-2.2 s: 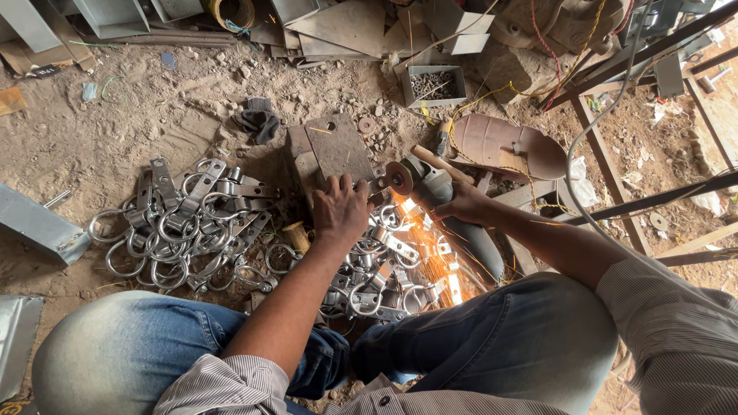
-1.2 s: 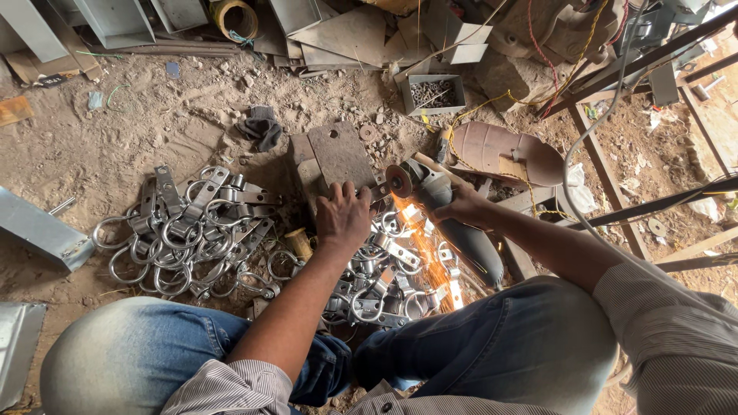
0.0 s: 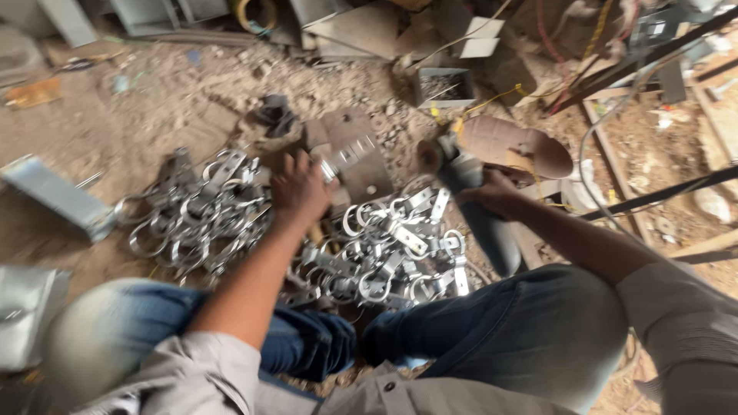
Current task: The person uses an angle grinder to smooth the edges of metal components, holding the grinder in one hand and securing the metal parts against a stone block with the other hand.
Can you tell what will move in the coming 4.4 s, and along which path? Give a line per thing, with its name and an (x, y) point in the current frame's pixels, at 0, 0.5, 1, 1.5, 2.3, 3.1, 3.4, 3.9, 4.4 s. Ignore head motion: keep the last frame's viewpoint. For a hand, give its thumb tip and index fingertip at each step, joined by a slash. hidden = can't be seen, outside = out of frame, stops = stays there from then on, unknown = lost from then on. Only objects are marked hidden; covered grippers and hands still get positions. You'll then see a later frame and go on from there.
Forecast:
angle grinder: (473, 196) (477, 192) (469, 199) (475, 201) (487, 193) (444, 192) (436, 192) (437, 196) (440, 196)
steel bracket with ring: (337, 164) (219, 186) (210, 201) stops
steel bracket with ring: hidden hidden hidden (306, 303) (384, 138) (356, 168) (357, 170) stops
left hand: (337, 182)/(319, 150) (223, 205)/(197, 192) (307, 314)/(302, 300) (296, 302)/(291, 286) (398, 148)/(396, 129) (354, 192)/(343, 161) stops
right hand: (458, 201)/(471, 181) (464, 202)/(474, 184) (456, 207)/(466, 187) (460, 208)/(470, 185) (471, 198)/(478, 180) (433, 197)/(441, 173) (423, 197)/(425, 171) (426, 202)/(425, 175) (425, 204)/(425, 179)

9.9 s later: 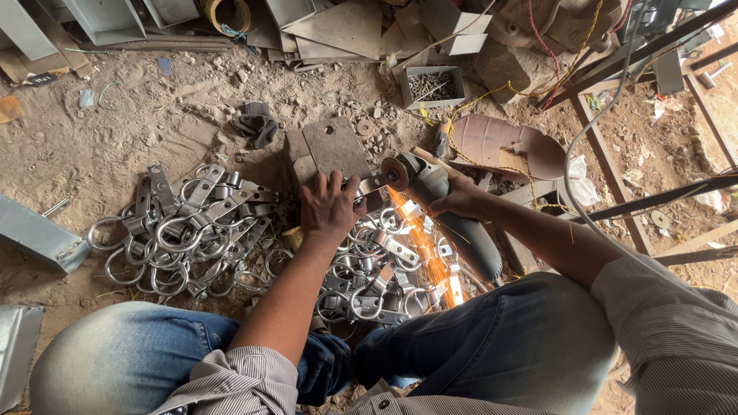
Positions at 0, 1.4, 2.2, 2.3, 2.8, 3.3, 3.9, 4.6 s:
angle grinder: (444, 206) (452, 219) (441, 201) (441, 201) (440, 203) (440, 201) (442, 205) (442, 215)
left hand: (363, 201)/(352, 177) (361, 199)/(350, 176) (355, 201)/(341, 197) (356, 201)/(342, 197) (359, 199)/(347, 195) (354, 196)/(344, 196) (359, 217)/(352, 186) (361, 218)/(344, 183)
right hand: (432, 212)/(437, 189) (441, 223)/(444, 202) (429, 207)/(434, 186) (429, 207)/(433, 186) (428, 208)/(431, 188) (426, 208)/(430, 187) (430, 211)/(433, 186) (429, 222)/(430, 199)

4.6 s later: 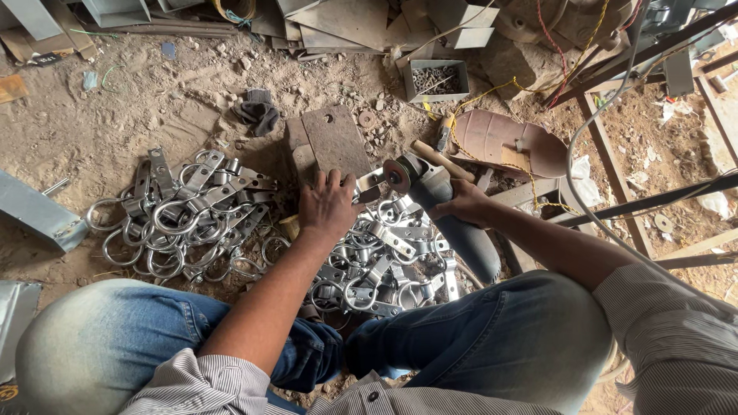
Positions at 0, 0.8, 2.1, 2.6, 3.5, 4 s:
right hand: (432, 217)/(434, 194) (432, 218)/(435, 195) (429, 215)/(438, 194) (427, 211)/(429, 185) stops

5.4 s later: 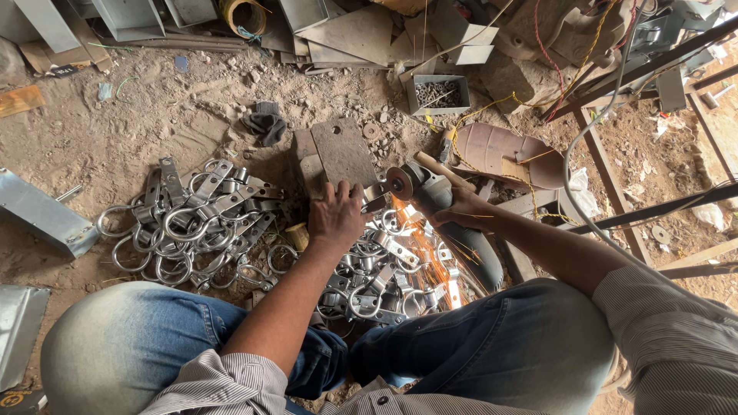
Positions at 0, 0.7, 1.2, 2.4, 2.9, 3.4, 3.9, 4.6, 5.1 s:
angle grinder: (446, 217) (450, 217) (446, 209) (476, 205) (477, 207) (473, 203) (475, 203) (446, 202) (442, 209)
steel bracket with ring: (369, 194) (370, 192) (370, 193) (225, 206) (205, 212) stops
steel bracket with ring: hidden hidden hidden (276, 286) (289, 292) (281, 291) (355, 172) (363, 180) (362, 181)
left hand: (372, 218)/(355, 183) (374, 218)/(356, 185) (374, 218)/(357, 185) (232, 214)/(201, 178) (278, 278)/(282, 277) (266, 294)/(263, 279) (355, 183)/(338, 160) (363, 197)/(345, 176) (362, 198)/(350, 181)
right hand: (434, 222)/(434, 187) (438, 223)/(437, 191) (432, 214)/(432, 185) (463, 214)/(474, 194) (463, 215)/(473, 193) (459, 210)/(468, 190) (458, 209)/(470, 188) (433, 211)/(436, 189) (429, 216)/(432, 190)

